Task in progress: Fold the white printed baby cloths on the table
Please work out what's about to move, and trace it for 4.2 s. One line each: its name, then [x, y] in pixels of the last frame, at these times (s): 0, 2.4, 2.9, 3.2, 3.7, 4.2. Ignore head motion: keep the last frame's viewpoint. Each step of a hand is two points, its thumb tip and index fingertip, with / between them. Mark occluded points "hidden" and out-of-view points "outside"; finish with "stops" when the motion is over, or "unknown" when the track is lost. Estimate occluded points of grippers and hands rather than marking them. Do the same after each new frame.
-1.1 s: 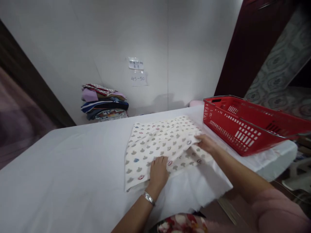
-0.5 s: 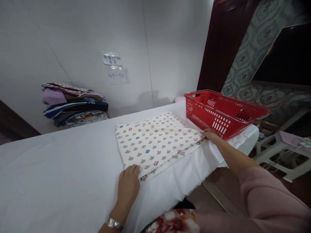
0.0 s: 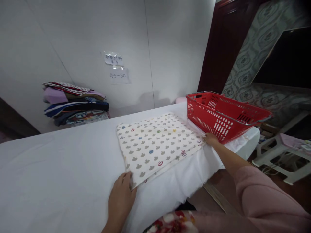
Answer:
white printed baby cloth: [158, 144] [118, 87] [102, 158] [95, 169] [90, 169] [98, 167]
left hand: [131, 186]/[130, 174] outside/[6, 58] unknown
right hand: [203, 138]/[204, 138] [165, 82]/[163, 78] [142, 176]/[142, 173] [137, 199]/[137, 194] [144, 138]/[143, 136] [144, 129]/[143, 130]

